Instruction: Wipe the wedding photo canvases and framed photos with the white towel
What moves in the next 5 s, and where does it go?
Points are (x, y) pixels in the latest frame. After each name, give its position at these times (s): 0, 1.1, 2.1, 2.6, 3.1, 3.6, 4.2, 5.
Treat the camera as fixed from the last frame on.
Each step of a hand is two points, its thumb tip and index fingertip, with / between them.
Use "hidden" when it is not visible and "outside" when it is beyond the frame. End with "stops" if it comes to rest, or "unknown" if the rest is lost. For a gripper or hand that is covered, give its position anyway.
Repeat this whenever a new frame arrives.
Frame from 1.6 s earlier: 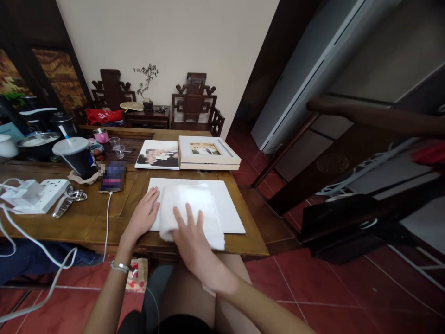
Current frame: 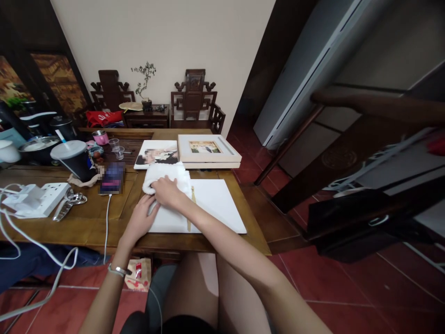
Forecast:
white towel: (168, 179) (222, 181) (222, 184) (232, 211) (229, 212) (223, 181) (231, 214) (234, 223)
right hand: (161, 192)/(154, 191) (224, 196)/(210, 192) (223, 201)/(207, 197) (236, 238)/(217, 233) (229, 237)/(211, 230) (222, 197)/(209, 193) (235, 243)/(218, 240) (242, 254)/(218, 250)

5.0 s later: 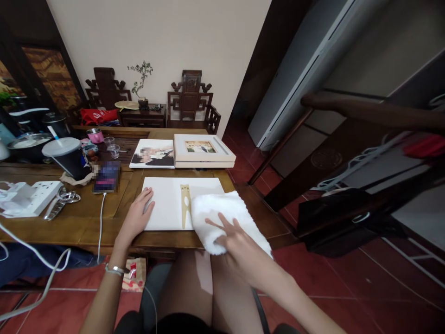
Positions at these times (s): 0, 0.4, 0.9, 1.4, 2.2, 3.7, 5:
white towel: (227, 221) (202, 184) (196, 202) (174, 218) (163, 177) (223, 213) (231, 202)
left hand: (155, 202)/(156, 192) (155, 202)/(156, 192) (155, 201)/(156, 192) (141, 194)/(142, 185) (156, 202)/(159, 196) (156, 204)/(156, 192) (146, 192)/(146, 187)
right hand: (235, 251)/(212, 248) (199, 200)/(186, 194) (210, 225)/(189, 225) (181, 246)/(166, 247) (160, 192)/(150, 191) (232, 238)/(211, 235) (235, 229)/(222, 231)

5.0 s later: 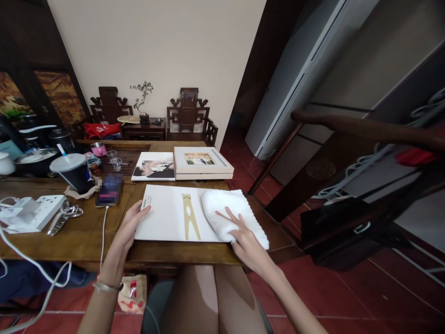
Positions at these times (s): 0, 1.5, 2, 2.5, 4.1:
white towel: (232, 214) (240, 197) (220, 224) stops
dark wedding canvas with white back and stand: (188, 213) hidden hidden hidden (152, 178)
right hand: (237, 242)/(225, 245) (232, 215)/(239, 228) (175, 182)/(176, 186) (157, 176)/(156, 173) (158, 174)/(155, 169)

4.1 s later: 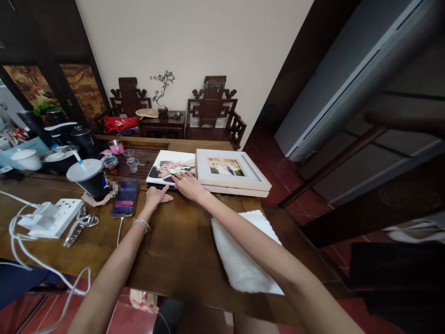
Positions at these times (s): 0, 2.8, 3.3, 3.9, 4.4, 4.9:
white towel: (250, 252) (252, 243) (261, 250) (302, 249) (284, 243) (261, 237)
framed wedding photo with golden arch: (227, 168) hidden hidden (179, 268) (216, 253) (213, 241)
right hand: (177, 183)/(173, 176) (282, 239)/(276, 227) (252, 303)/(242, 291) (333, 255)/(340, 258) (309, 273)/(285, 259) (278, 274)/(243, 253)

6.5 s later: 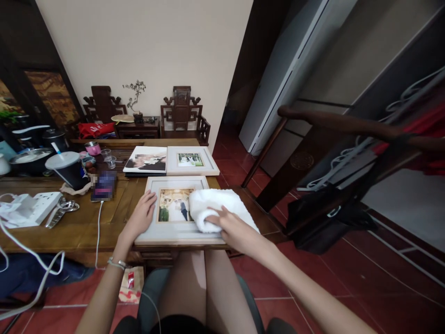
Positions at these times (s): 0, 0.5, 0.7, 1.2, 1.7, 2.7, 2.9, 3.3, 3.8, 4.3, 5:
white towel: (220, 210) (223, 221) (219, 225) (218, 221) (203, 180) (209, 208) (211, 225) (198, 180) (196, 222) (192, 195) (174, 185)
left hand: (154, 204)/(159, 197) (154, 204)/(158, 196) (154, 203)/(158, 196) (153, 204)/(159, 196) (151, 203)/(158, 196) (150, 205)/(159, 196) (151, 205)/(158, 196) (156, 205)/(159, 196) (157, 205)/(160, 196) (156, 205)/(159, 196) (154, 200)/(156, 188)
right hand: (230, 231)/(204, 225) (231, 243)/(204, 233) (223, 253)/(197, 243) (218, 246)/(195, 238) (201, 192)/(189, 186) (209, 220)/(191, 217) (217, 249)/(191, 244) (195, 197)/(183, 190) (202, 241)/(181, 239) (192, 212)/(176, 209) (164, 202)/(157, 198)

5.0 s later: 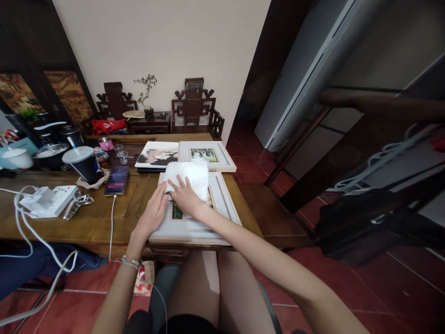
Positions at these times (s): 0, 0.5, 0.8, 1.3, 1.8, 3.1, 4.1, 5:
white towel: (187, 181) (199, 216) (194, 218) (190, 221) (228, 217) (200, 172) (228, 177) (218, 185)
left hand: (167, 196)/(168, 183) (166, 196)/(171, 190) (166, 196)/(171, 191) (167, 197)/(171, 190) (168, 200)/(174, 193) (174, 202)/(175, 194) (173, 201)/(174, 194) (173, 201)/(172, 191)
right hand: (177, 198)/(169, 194) (193, 244)/(178, 236) (186, 244)/(176, 236) (177, 247)/(172, 239) (229, 244)/(205, 236) (196, 185)/(189, 186) (226, 191)/(212, 185) (214, 202)/(203, 198)

